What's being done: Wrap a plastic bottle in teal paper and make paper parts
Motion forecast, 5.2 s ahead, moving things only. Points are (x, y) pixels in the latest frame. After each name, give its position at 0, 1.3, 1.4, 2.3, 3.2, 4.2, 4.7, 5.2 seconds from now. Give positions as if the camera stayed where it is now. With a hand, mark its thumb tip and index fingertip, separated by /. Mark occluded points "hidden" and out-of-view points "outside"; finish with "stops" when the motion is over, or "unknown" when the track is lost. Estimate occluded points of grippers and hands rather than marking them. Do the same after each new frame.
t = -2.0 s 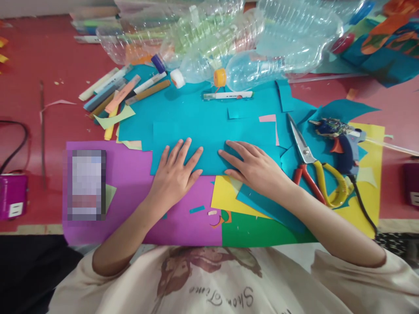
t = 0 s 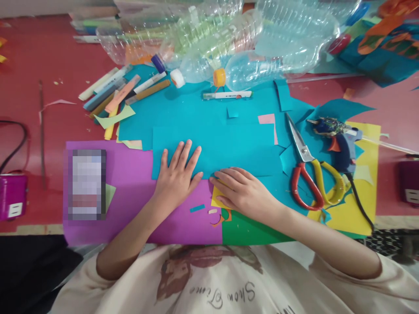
large teal paper sheet: (214, 151) (211, 156) (212, 156) (210, 156) (210, 155) (211, 167) (214, 127) (215, 109)
left hand: (201, 171)/(200, 148) (195, 175)/(198, 153) (202, 183)/(213, 169) (177, 207)/(168, 182) (198, 202)/(201, 184) (160, 202)/(167, 186) (192, 148)/(194, 151) (194, 120)/(195, 116)
right hand: (216, 194)/(210, 181) (218, 207)/(218, 182) (215, 205)/(217, 180) (252, 203)/(254, 183) (237, 204)/(232, 186) (244, 182)/(255, 183) (249, 184)/(257, 194) (242, 131)/(240, 135)

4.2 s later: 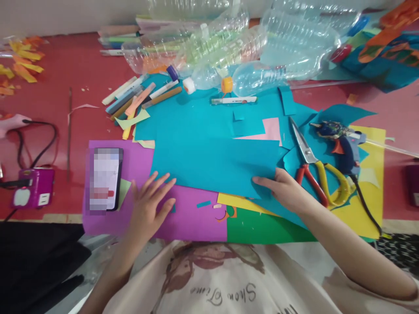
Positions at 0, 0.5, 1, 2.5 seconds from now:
large teal paper sheet: (217, 166) (221, 128) (222, 112) (234, 110)
left hand: (170, 197)/(176, 182) (202, 146)/(203, 150) (203, 122)/(203, 118) unknown
right hand: (249, 180)/(260, 182) (254, 181)/(261, 192) (248, 132)/(246, 136) (263, 131)/(268, 135)

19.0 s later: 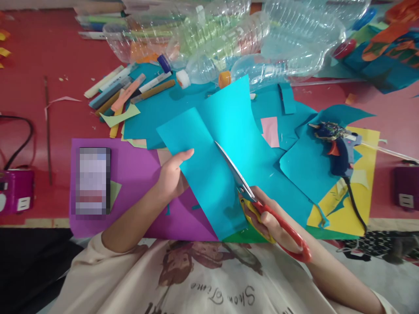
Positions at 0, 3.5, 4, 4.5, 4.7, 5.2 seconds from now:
large teal paper sheet: (229, 153) (243, 170) (246, 170) (251, 167) (252, 167) (258, 165)
left hand: (195, 148)/(201, 147) (191, 149)/(197, 153) (202, 145)/(201, 149) (206, 149)/(207, 150) (207, 150)/(208, 149) (201, 146)/(200, 151)

